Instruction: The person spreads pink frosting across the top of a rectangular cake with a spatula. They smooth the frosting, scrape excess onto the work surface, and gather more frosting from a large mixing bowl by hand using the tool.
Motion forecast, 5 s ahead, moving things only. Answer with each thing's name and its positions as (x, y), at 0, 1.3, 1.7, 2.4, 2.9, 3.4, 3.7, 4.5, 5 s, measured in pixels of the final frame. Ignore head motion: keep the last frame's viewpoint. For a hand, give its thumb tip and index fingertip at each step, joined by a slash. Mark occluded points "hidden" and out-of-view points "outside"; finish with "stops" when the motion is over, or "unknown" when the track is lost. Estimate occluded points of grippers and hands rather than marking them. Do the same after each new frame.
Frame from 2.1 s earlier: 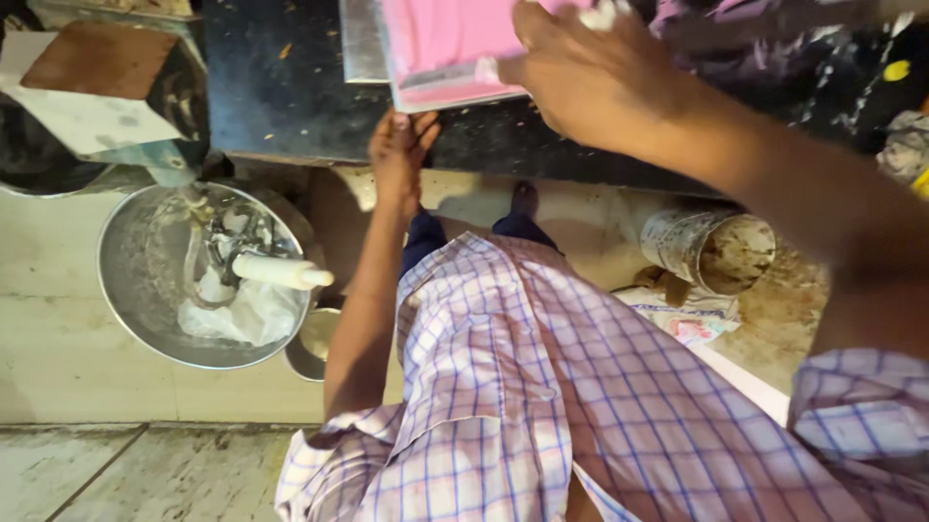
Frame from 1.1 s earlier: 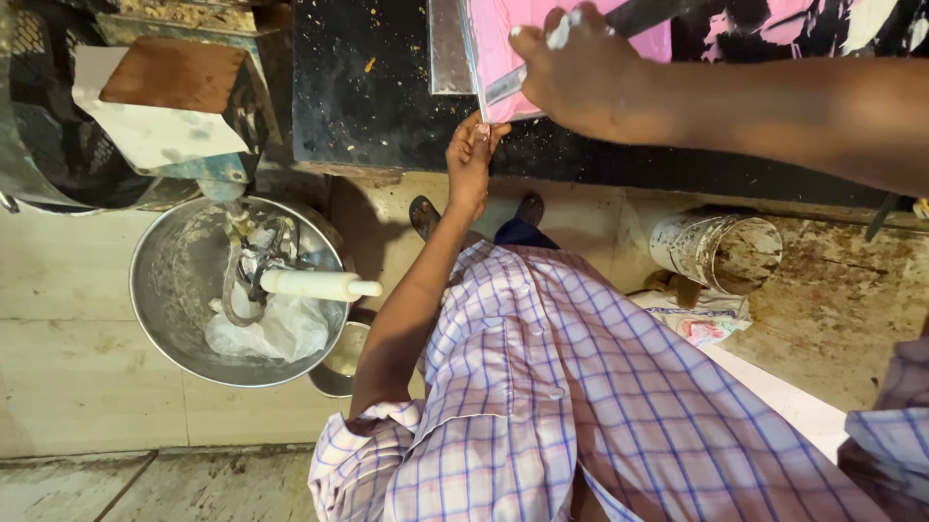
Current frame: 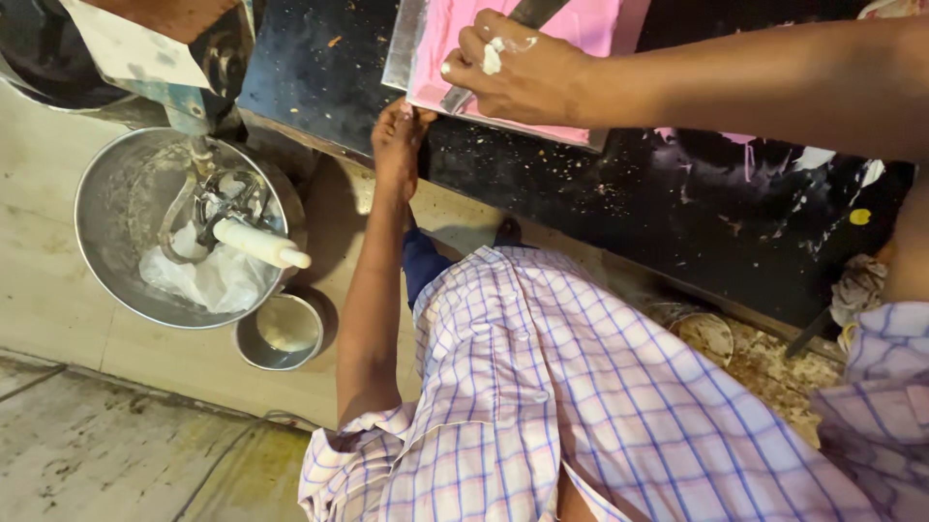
pink frosted rectangular cake on board: (530, 36) outside outside (506, 19) (531, 5) (522, 18) (527, 17) (532, 8) outside
long metal icing spatula: (520, 26) (758, 219) (727, 225) (681, 77) (528, 13) outside outside (585, 59) (776, 199)
left hand: (407, 108)/(415, 101) (432, 103)/(460, 98) (426, 110)/(453, 106) (421, 105)/(448, 102) (437, 113)/(452, 112) (442, 104)/(459, 114) (449, 104)/(466, 113) (434, 112)/(448, 115) (426, 132)/(453, 119)
right hand: (506, 79)/(512, 65) (751, 213)/(760, 201) (717, 216)/(716, 205) (582, 111)/(554, 95) (488, 83)/(483, 61) (453, 13)/outside (470, 31)/(456, 10) (527, 121)/(519, 103) (761, 201)/(771, 185)

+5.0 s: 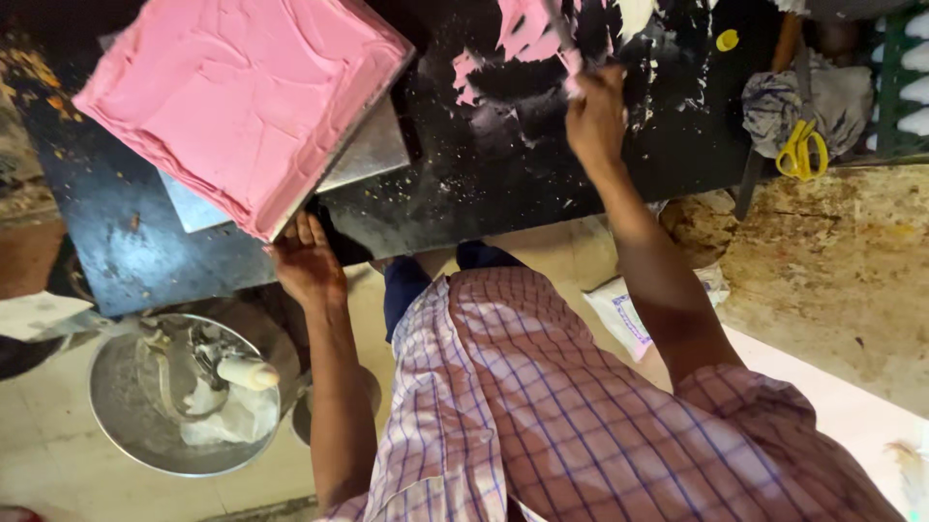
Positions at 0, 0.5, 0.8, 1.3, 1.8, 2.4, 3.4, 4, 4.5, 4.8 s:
pink frosted rectangular cake on board: (244, 94) (259, 139) (254, 152) (274, 121) (255, 144) (256, 117) (271, 92) (286, 98) (269, 112) (248, 112)
long metal icing spatula: (581, 90) (515, 154) (228, 209) (185, 175) (154, 198) (139, 181) (493, 96) (598, 180) (597, 107) (596, 101)
left hand: (265, 245)/(281, 218) (249, 264)/(255, 228) (232, 255)/(243, 227) (237, 244)/(256, 225) (232, 243)/(252, 224) (229, 250)/(245, 233) (243, 242)/(265, 224) (269, 221)/(300, 194) (235, 224)/(262, 208) (191, 216)/(217, 200)
right hand: (570, 101)/(567, 82) (501, 162)/(485, 146) (261, 205)/(251, 201) (216, 226)/(199, 212) (191, 185)/(185, 179) (185, 236)/(182, 220) (500, 124)/(481, 120) (594, 189)/(592, 177) (594, 117)/(591, 93) (594, 113)/(588, 86)

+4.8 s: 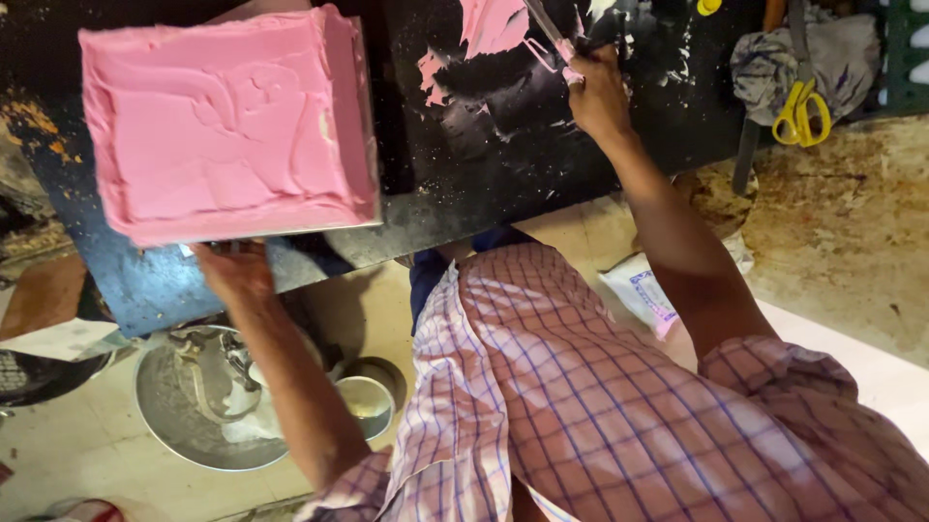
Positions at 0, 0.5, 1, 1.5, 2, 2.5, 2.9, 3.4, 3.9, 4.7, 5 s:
pink frosted rectangular cake on board: (225, 128) (216, 134) (203, 163) (220, 167) (248, 166) (241, 164) (250, 164) (247, 155) (253, 157) (230, 175) (242, 167)
long metal icing spatula: (575, 70) (572, 65) (540, 56) (376, 140) (59, 240) (52, 210) (51, 207) (349, 160) (521, 63) (193, 181) (186, 184)
left hand: (186, 239)/(209, 220) (163, 223)/(189, 220) (270, 267)/(283, 250) (243, 266)/(255, 251) (232, 257)/(253, 244) (232, 257)/(255, 247) (237, 256)/(259, 249) (238, 269)/(255, 258) (250, 290)/(259, 280) (252, 287)/(261, 263) (250, 282)/(261, 260)
right hand: (574, 82)/(565, 55) (576, 77)/(565, 61) (547, 68)/(533, 54) (361, 165)/(332, 158) (110, 226)/(102, 222) (121, 220)/(109, 200) (143, 225)/(140, 213) (327, 185)/(307, 180) (529, 78)/(517, 62) (190, 244)/(171, 236) (214, 236)/(195, 225)

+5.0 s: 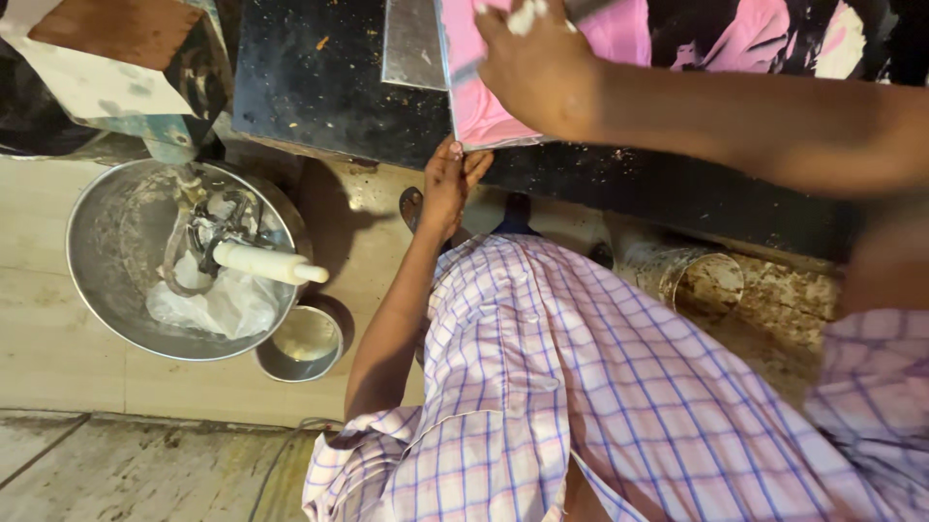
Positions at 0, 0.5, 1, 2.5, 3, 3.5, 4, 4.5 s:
pink frosted rectangular cake on board: (544, 36) (538, 58) (548, 50) (552, 47) (529, 19) (534, 22) (532, 32) (549, 32)
long metal icing spatula: (573, 15) (590, 49) (609, 85) hidden (700, 102) (810, 232) (782, 275) (792, 223)
left hand: (457, 144)/(468, 131) (451, 140)/(464, 125) (452, 142)/(466, 125) (456, 140)/(472, 125) (447, 152)/(463, 142) (449, 161)/(471, 149) (475, 181)/(498, 165) (477, 170)/(500, 158)
right hand: (538, 81)/(531, 58) (528, 63)/(525, 50) (536, 145)/(535, 118) (512, 48)/(501, 28) (602, 121)/(577, 106) (813, 230)/(792, 220) (776, 284)/(790, 257) (782, 233)/(797, 211)

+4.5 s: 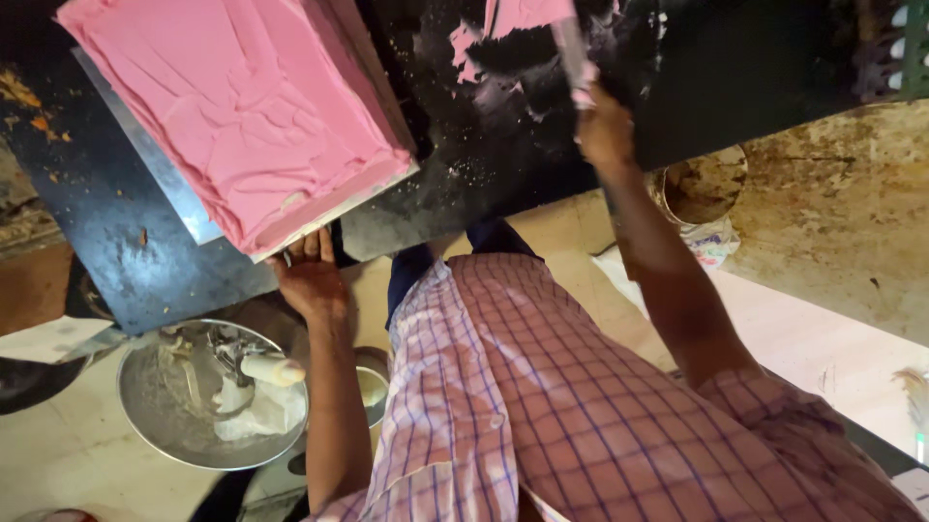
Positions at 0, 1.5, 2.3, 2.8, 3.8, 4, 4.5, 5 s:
pink frosted rectangular cake on board: (239, 104) (220, 119) (220, 119) (215, 112) (234, 103) (227, 113) (194, 133) (216, 118)
long metal icing spatula: (585, 99) (559, 29) (524, 93) (321, 5) (375, 111) (483, 53) (503, 123) (366, 61)
left hand: (264, 258)/(280, 232) (328, 243)/(343, 244) (340, 238)/(361, 232) (234, 278)/(245, 254) (241, 260)/(260, 236) (244, 257)/(263, 231) (216, 256)/(237, 227) (258, 235)/(279, 212)
right hand: (583, 113)/(581, 85) (567, 71)/(556, 18) (531, 135)/(515, 94) (344, 36)/outside (379, 133)/(358, 124) (472, 78)/(468, 60) (496, 155)/(497, 134) (378, 82)/(340, 37)

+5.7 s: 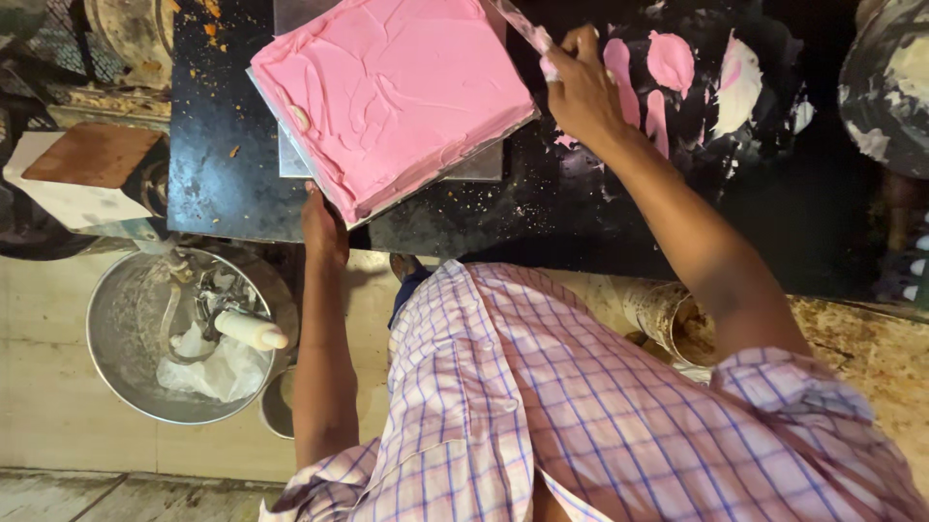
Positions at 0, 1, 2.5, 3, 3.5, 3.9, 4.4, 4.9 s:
pink frosted rectangular cake on board: (392, 99) (414, 104) (376, 111) (408, 119) (398, 97) (405, 91) (433, 96) (430, 86)
long metal icing spatula: (552, 55) (507, 166) (635, 185) (612, 186) (540, 118) (511, 125) (486, 197) (692, 252)
left hand: (314, 183)/(337, 174) (337, 191)/(355, 182) (310, 182)/(338, 182) (415, 222)/(446, 210) (376, 195)/(410, 196) (380, 188)/(410, 193) (406, 188)/(437, 193) (400, 197)/(421, 190)
right hand: (557, 81)/(545, 45) (523, 191)/(510, 173) (625, 206)/(632, 178) (606, 207)/(611, 181) (542, 153)/(539, 127) (509, 152)/(507, 113) (499, 222)/(491, 206) (686, 266)/(687, 250)

